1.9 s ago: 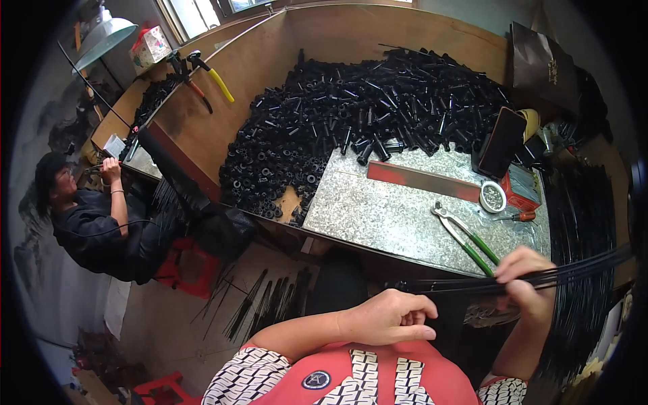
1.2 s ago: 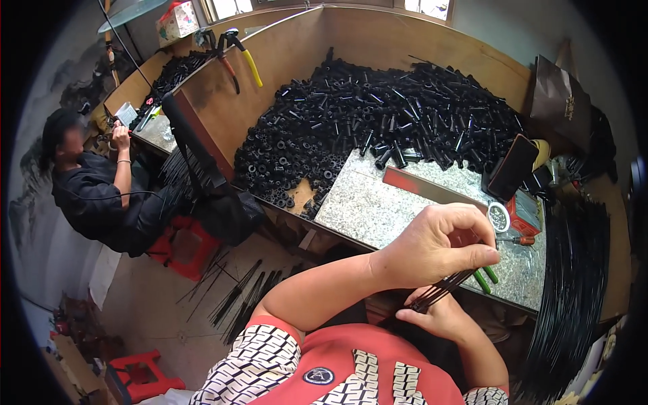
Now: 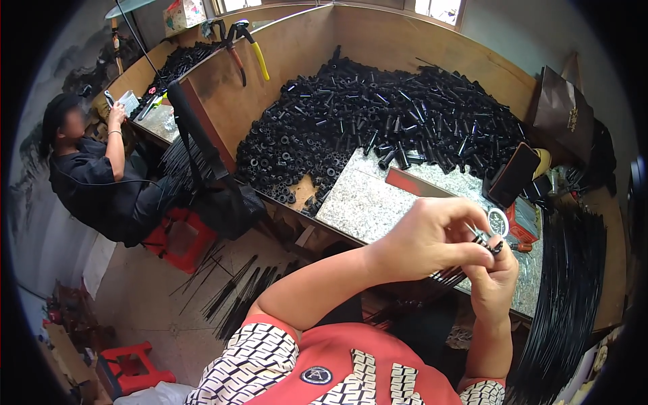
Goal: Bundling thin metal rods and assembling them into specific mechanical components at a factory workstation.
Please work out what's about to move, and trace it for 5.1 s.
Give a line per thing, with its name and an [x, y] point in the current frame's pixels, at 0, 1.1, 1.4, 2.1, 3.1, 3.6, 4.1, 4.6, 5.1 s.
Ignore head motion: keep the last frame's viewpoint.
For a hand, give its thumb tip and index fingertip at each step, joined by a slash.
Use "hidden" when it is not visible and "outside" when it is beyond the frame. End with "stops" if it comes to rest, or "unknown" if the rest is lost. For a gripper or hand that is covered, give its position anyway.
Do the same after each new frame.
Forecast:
black plastic notched cap: hidden [290, 185] [304, 188] [432, 195] [458, 219] [457, 220] [455, 222] [460, 238] [452, 228]
left hand: [479, 257]/[484, 234] [298, 189]/[295, 179] [306, 195]/[302, 184] [424, 203]/[439, 185] [450, 228]/[465, 210] [447, 224]/[459, 212] [446, 226]/[460, 206] [447, 243]/[469, 227] [449, 227]/[465, 193]
right hand: [463, 256]/[476, 253] [479, 248]/[487, 246] [479, 249]/[484, 238] [457, 248]/[458, 231] [443, 242]/[441, 231] [448, 238]/[435, 230] [443, 246]/[432, 241] [445, 253]/[429, 259] [436, 258]/[426, 257]

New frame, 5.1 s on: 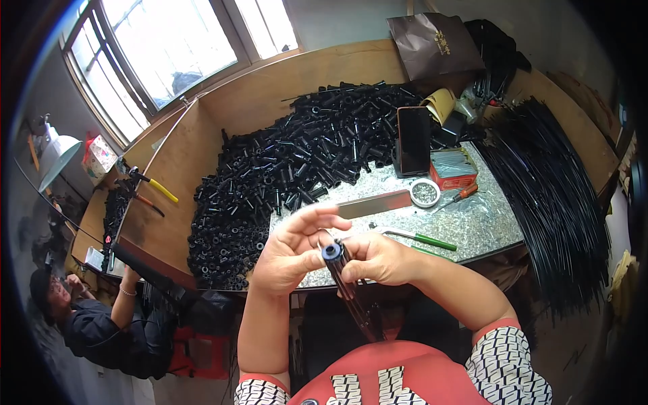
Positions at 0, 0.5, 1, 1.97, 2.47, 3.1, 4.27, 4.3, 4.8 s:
bundle of black umbrella ribs: [350, 294] [326, 260] [323, 271] [312, 286] [311, 287] [316, 296] stops
black plastic notched cap: [331, 251] [309, 248] [314, 268] [302, 277] [302, 280] [309, 287] [310, 286] [310, 286] [308, 291]
green-handled pincers: [413, 239] [413, 239] [413, 239] [413, 239] [413, 239] [413, 239] [401, 238] [402, 238] [399, 245]
left hand: [323, 255]/[331, 213] [318, 258]/[309, 233] [319, 275]/[318, 258] [323, 273]/[310, 269] [325, 275]/[313, 274] [331, 283]/[318, 284] [330, 281]/[301, 248] [329, 280]/[300, 247] [327, 283]/[311, 261]
right hand: [336, 281]/[337, 282] [320, 271]/[330, 258] [323, 283]/[340, 276] [320, 290]/[315, 279] [319, 290]/[316, 279] [327, 298]/[330, 289] [419, 255]/[426, 244] [419, 253]/[426, 244] [409, 266]/[416, 260]

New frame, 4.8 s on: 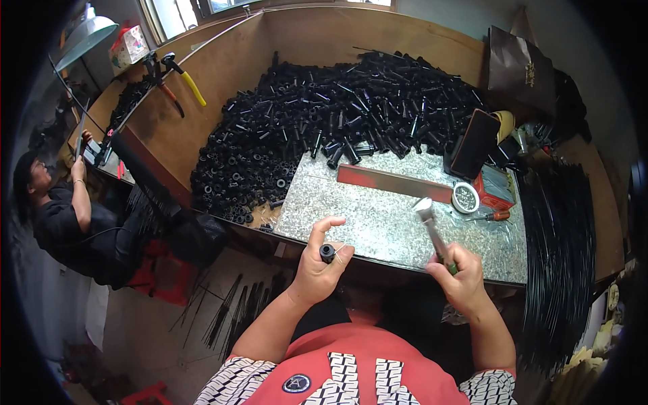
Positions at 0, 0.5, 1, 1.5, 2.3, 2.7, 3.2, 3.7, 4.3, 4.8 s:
bundle of black umbrella ribs: [328, 259] [337, 266] [338, 270] [340, 284] [360, 290] [356, 288] [358, 287] [346, 284] [332, 285] [348, 285]
black plastic notched cap: [327, 251] [336, 258] [334, 263] [334, 279] [356, 285] [352, 283] [354, 283] [345, 281] [331, 281] [347, 282]
green-handled pincers: [436, 239] [409, 247] [401, 269] [392, 316] [401, 294] [395, 298] [398, 296] [457, 210] [442, 189] [446, 214]
left hand: [351, 250]/[341, 220] [371, 281]/[346, 226] [373, 274]/[348, 246] [354, 311]/[348, 284] [377, 319]/[378, 277] [376, 317]/[377, 274] [383, 311]/[380, 272] [375, 300]/[369, 261] [352, 299]/[352, 261] [375, 301]/[361, 250]
right hand: [435, 263]/[443, 260] [423, 244]/[435, 236] [417, 275]/[433, 272] [399, 348]/[392, 331] [430, 305]/[416, 276] [416, 313]/[404, 295] [398, 310]/[412, 298] [464, 225]/[466, 221] [463, 198]/[463, 200] [420, 234]/[416, 239]

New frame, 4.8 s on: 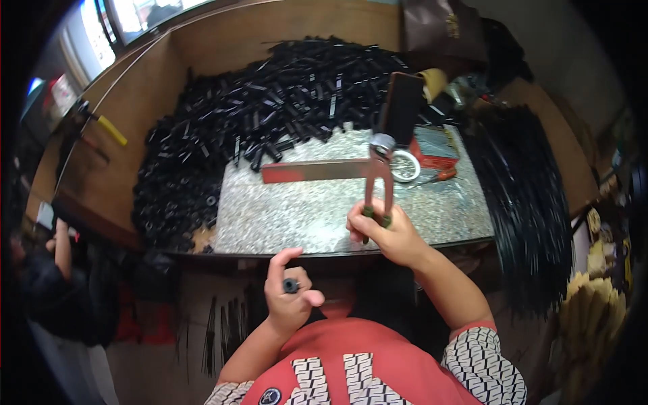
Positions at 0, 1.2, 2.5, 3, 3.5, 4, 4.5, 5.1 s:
bundle of black umbrella ribs: [292, 290] [301, 301] [297, 298] [292, 296] [266, 286] [277, 283] [284, 283] [285, 284]
black plastic notched cap: [290, 287] [300, 298] [294, 294] [289, 293] [262, 282] [273, 279] [280, 279] [283, 280]
green-handled pincers: [379, 189] [366, 239] [359, 291] [337, 281] [340, 285] [341, 277] [344, 281] [343, 287]
left hand: [322, 300]/[298, 250] [343, 307]/[313, 259] [323, 317]/[300, 258] [317, 317]/[297, 256] [293, 300]/[273, 247] [315, 288]/[289, 253] [322, 290]/[292, 256] [322, 283]/[298, 256]
right hand: [354, 218]/[352, 223] [323, 265]/[321, 261] [308, 294]/[310, 290] [305, 298]/[310, 283] [367, 294]/[338, 265] [370, 280]/[338, 256] [377, 289]/[342, 259] [378, 294]/[345, 267]

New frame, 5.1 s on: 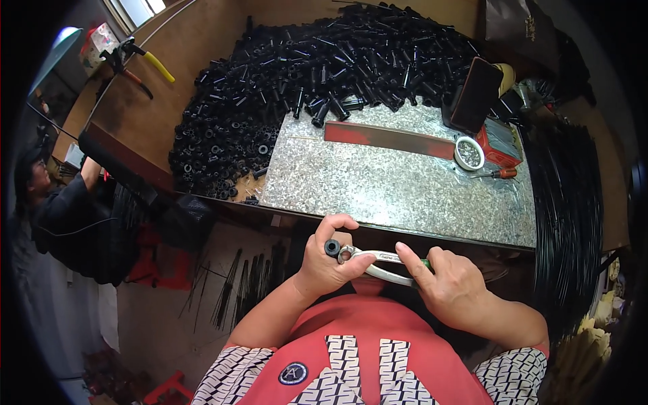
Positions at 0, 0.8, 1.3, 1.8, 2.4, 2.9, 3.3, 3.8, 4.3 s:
bundle of black umbrella ribs: [334, 252] [295, 266] [277, 271] hidden hidden hidden hidden hidden hidden
green-handled pincers: [390, 266] [455, 199] [465, 202] stops
bundle of black umbrella ribs: hidden hidden hidden hidden [580, 217] [596, 205] [625, 167] [602, 119] [594, 128]
right hand: [424, 281]/[403, 246] [459, 218]/[472, 190] [589, 214]/[598, 207] [583, 213]/[589, 217] [582, 211]/[586, 207] [596, 194]/[597, 192] [621, 164]/[621, 175] [610, 135]/[611, 151] [597, 139]/[600, 151]

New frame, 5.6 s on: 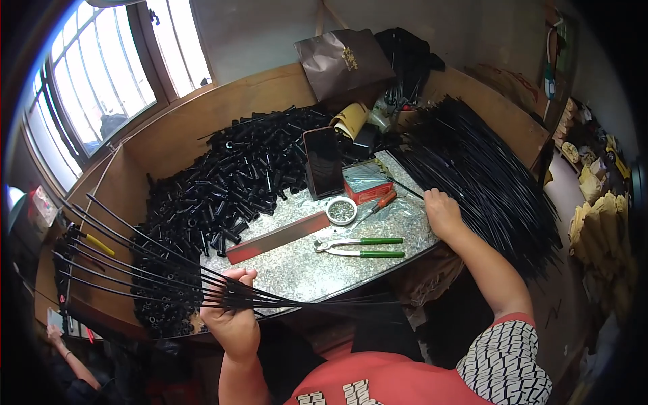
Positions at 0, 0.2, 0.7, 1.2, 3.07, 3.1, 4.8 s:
bundle of black umbrella ribs: [233, 296] [232, 297] [239, 295] [244, 289] [290, 278] stops
single black umbrella rib: [425, 199] [449, 194] [372, 185] [288, 283] hidden hidden hidden
left hand: [244, 278]/[241, 270] [250, 280]/[244, 273] [258, 279]/[256, 272] [258, 273]/[243, 245] [318, 314]/[302, 276] [318, 314]/[301, 276] [318, 312]/[296, 272]
right hand: [430, 206]/[431, 202] [437, 201]/[437, 196] [410, 220]/[409, 220] [321, 297]/[314, 306] [328, 322]/[328, 315] [328, 322]/[329, 315] [380, 174]/[380, 174]

